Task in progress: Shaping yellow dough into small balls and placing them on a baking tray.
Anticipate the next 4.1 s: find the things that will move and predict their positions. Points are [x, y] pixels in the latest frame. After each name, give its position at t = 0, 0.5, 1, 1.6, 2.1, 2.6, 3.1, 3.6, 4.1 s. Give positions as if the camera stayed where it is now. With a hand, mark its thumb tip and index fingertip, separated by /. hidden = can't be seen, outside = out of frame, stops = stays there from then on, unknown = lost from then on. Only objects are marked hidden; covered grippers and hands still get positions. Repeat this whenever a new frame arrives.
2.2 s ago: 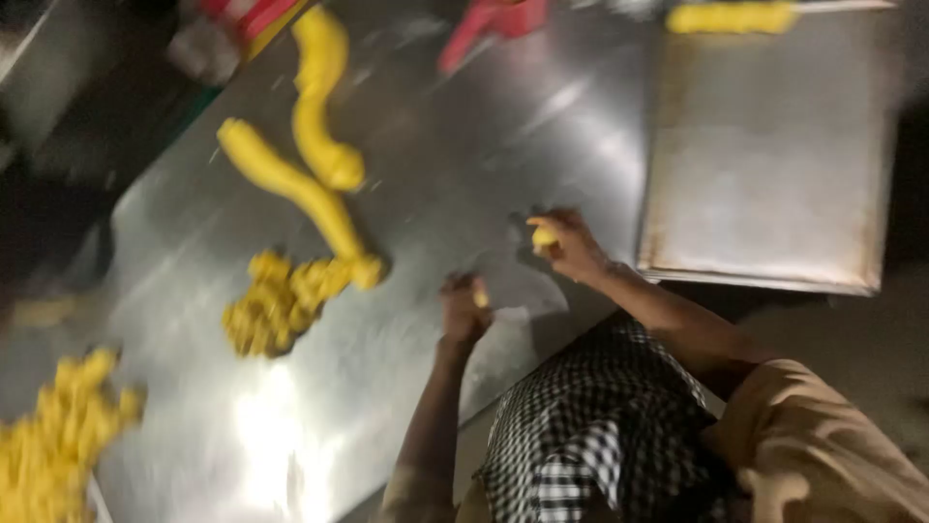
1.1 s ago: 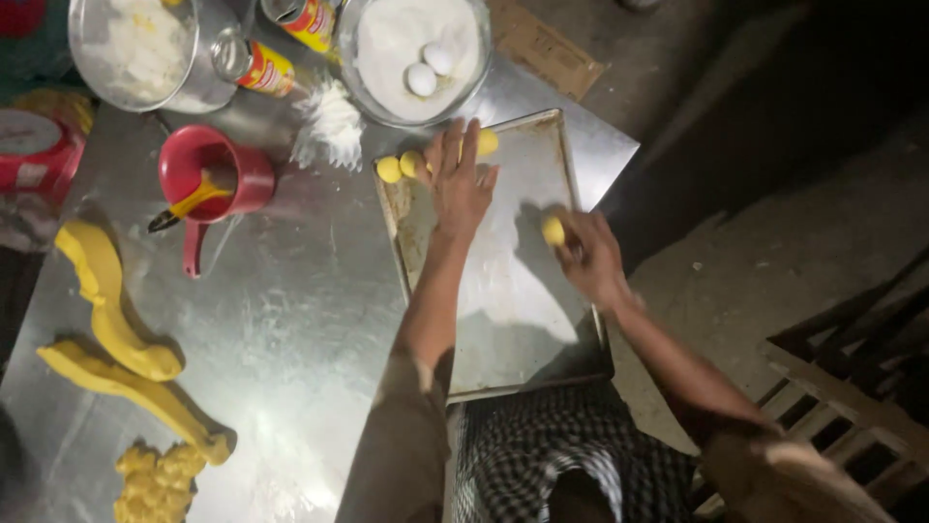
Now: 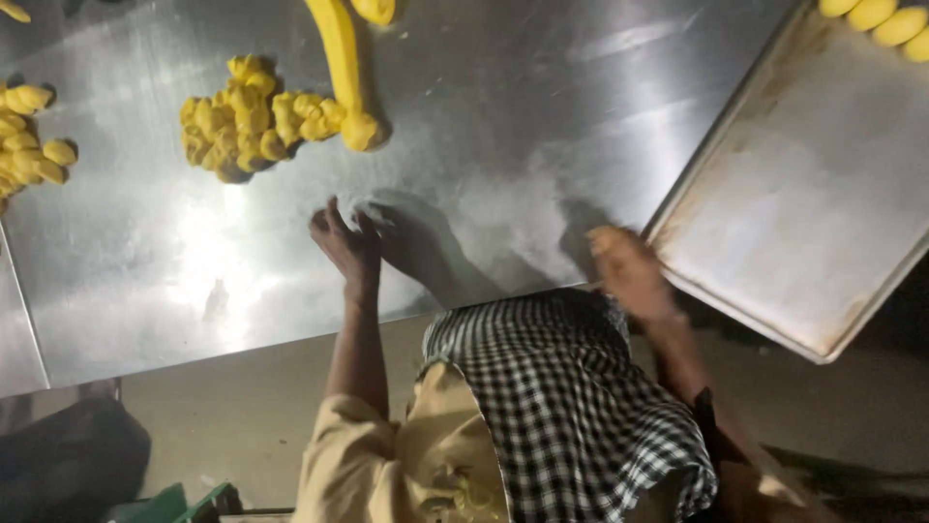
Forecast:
left hand: [360, 212]/[337, 198] [310, 131]/[308, 89] [479, 235]/[490, 220] [462, 199]/[458, 187] [459, 259]/[448, 243] [482, 156]/[472, 149] [458, 218]/[450, 205] [502, 214]/[494, 197] [463, 169]/[450, 161]
right hand: [602, 250]/[594, 237] [532, 272]/[531, 259] [520, 231]/[515, 201] [550, 179]/[555, 165] [559, 236]/[559, 227] [537, 111]/[549, 99] [567, 204]/[569, 185] [521, 183]/[523, 167] [559, 132]/[561, 123]

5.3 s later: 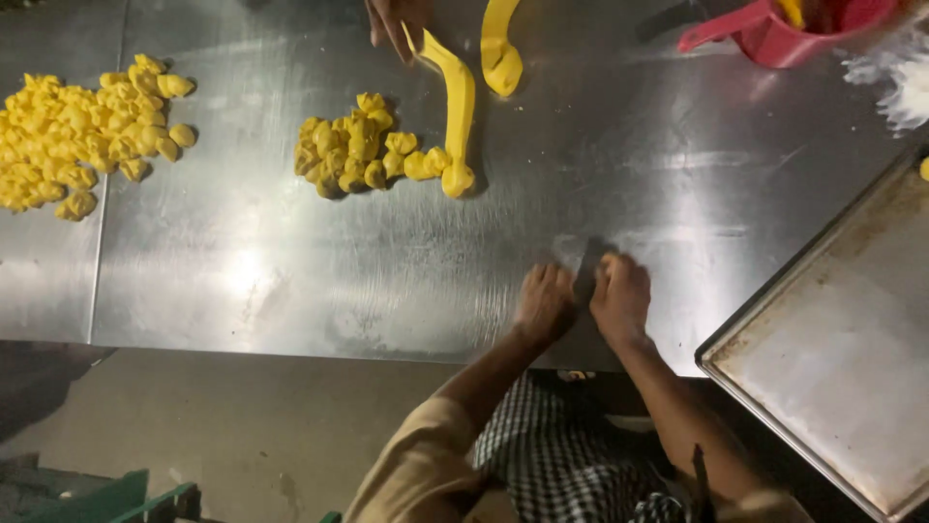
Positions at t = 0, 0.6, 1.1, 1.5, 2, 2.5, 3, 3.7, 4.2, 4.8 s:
yellow dough ball: hidden hidden hidden hidden [563, 302] outside outside outside outside outside
left hand: [569, 290]/[566, 281] [581, 222]/[576, 214] [520, 287]/[515, 266] [577, 230]/[573, 222] [574, 303]/[561, 285] outside outside outside outside [898, 299]/outside
right hand: [600, 273]/[607, 260] [656, 211]/[663, 201] [643, 274]/[651, 264] [622, 217]/[629, 204] outside outside outside outside outside outside

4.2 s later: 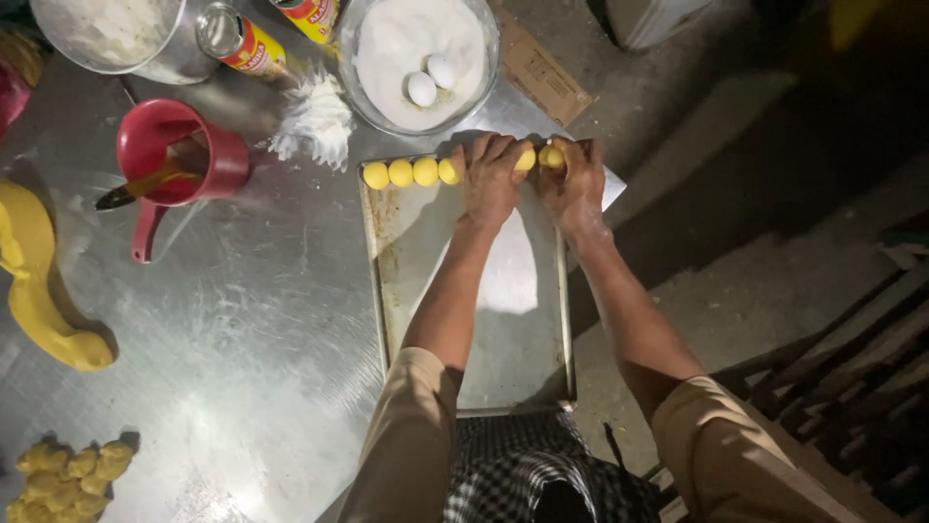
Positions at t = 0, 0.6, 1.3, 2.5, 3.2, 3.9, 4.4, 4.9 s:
left hand: [522, 174]/[530, 143] [418, 294]/[395, 269] [326, 462]/[315, 456] [402, 401]/[380, 381] [140, 467]/[103, 454] [245, 488]/[230, 478] [219, 410]/[211, 413] [269, 497]/[255, 490]
right hand: [547, 167]/[555, 138] [550, 169]/[562, 140] [474, 175]/[477, 140] [520, 181]/[510, 162] [339, 488]/[316, 479] [299, 436]/[295, 418] [278, 368]/[278, 353] [323, 459]/[313, 448]

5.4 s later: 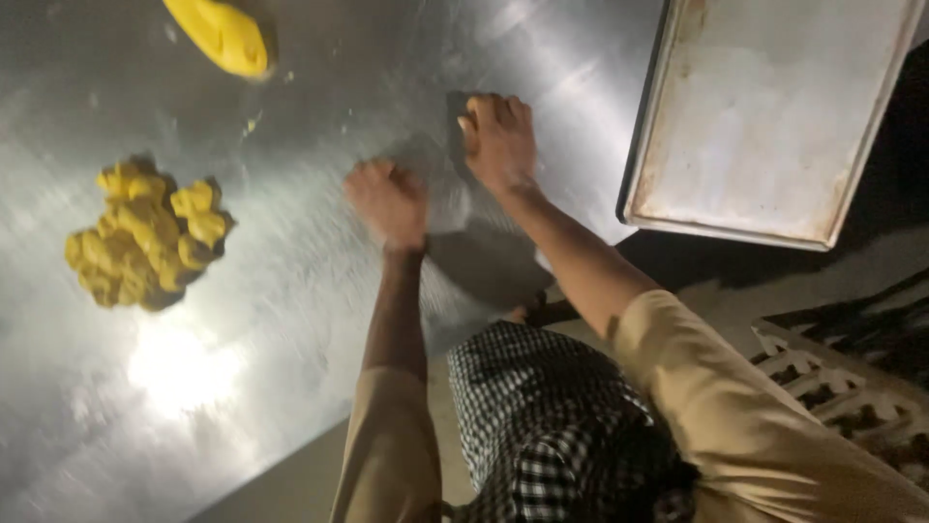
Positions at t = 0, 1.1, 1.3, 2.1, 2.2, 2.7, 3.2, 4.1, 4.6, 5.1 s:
yellow dough ball: hidden hidden hidden hidden hidden hidden [520, 122] [540, 105] [515, 105] [488, 105]
left hand: [402, 176]/[392, 168] [459, 260]/[443, 249] [413, 284]/[395, 270] [429, 299]/[413, 285] [412, 275]/[396, 260] [447, 192]/[428, 181] [397, 211]/[389, 203] [406, 182]/[402, 177] [455, 239]/[445, 234] [440, 171]/[430, 169]
right hand: [465, 123]/[471, 114] [489, 225]/[484, 215] [537, 211]/[534, 198] [529, 230]/[526, 222] [536, 197]/[533, 184] [480, 156]/[477, 140] [522, 147]/[520, 131] [537, 131]/[544, 109] [497, 181]/[498, 171] [488, 116]/[498, 99]

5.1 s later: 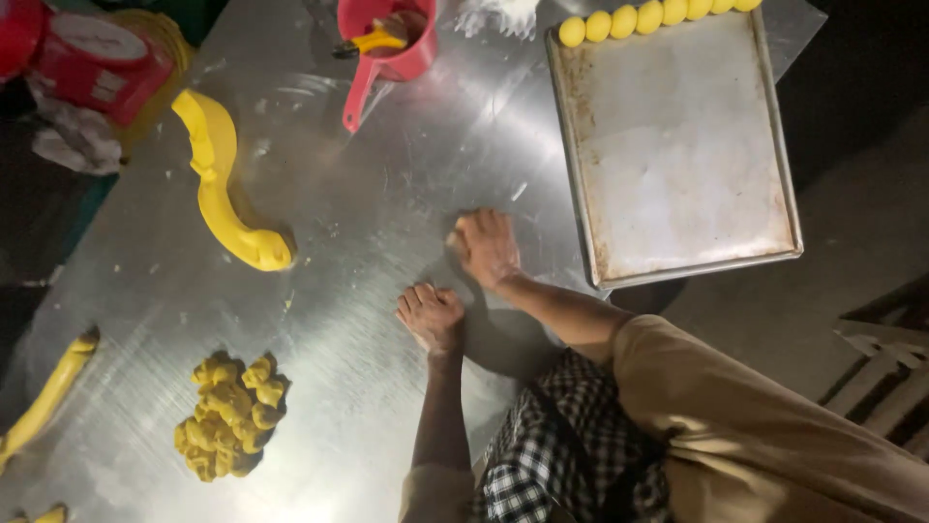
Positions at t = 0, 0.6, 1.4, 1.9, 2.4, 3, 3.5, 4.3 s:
yellow dough ball: hidden [572, 76] [581, 61] stops
yellow dough ball: [454, 238] [657, 134] [606, 50] stops
yellow dough ball: hidden hidden hidden hidden hidden [415, 346] [421, 375] hidden
yellow dough ball: hidden hidden hidden hidden hidden hidden [529, 273] [524, 305]
left hand: [439, 294]/[431, 295] [582, 83]/[573, 53] [583, 82]/[575, 37] [476, 300]/[461, 290] [297, 399]/[266, 386] [416, 359]/[405, 347] [431, 359]/[412, 356] [467, 373]/[453, 367]
right hand: [461, 241]/[463, 228] [650, 141]/[657, 118] [603, 61]/[616, 26] [591, 221]/[582, 216] [535, 340]/[530, 337] [494, 357]/[485, 334] [525, 285]/[526, 268] [528, 304]/[512, 290]

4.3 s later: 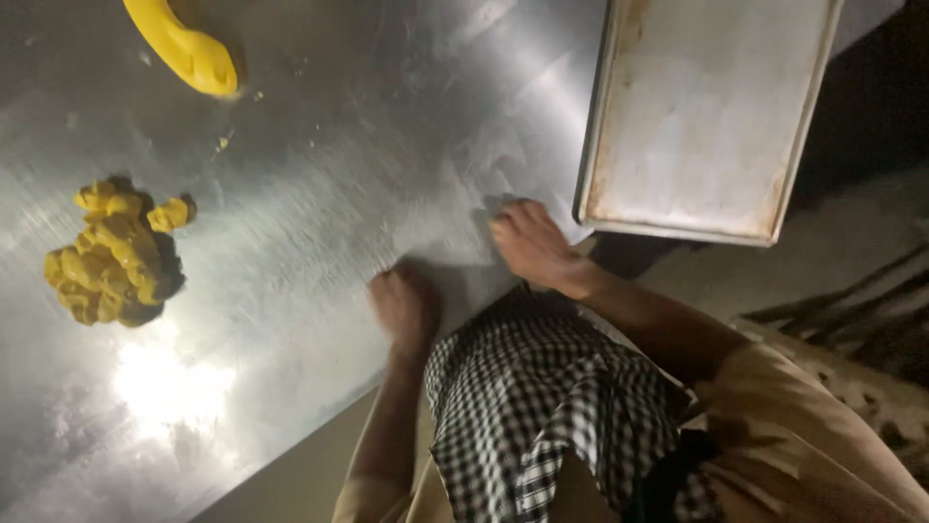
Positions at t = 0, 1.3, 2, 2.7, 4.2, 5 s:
yellow dough ball: [501, 225] hidden [493, 123] hidden hidden [525, 87]
left hand: [417, 282]/[403, 271] [365, 168]/[357, 164] [369, 211]/[354, 208] [364, 255]/[360, 247] [428, 165]/[419, 153] [405, 107]/[416, 92]
right hand: [504, 225]/[493, 206] [457, 107]/[462, 93] [492, 145]/[490, 124] [512, 190]/[510, 182] [462, 113]/[459, 96] [523, 99]/[519, 64]

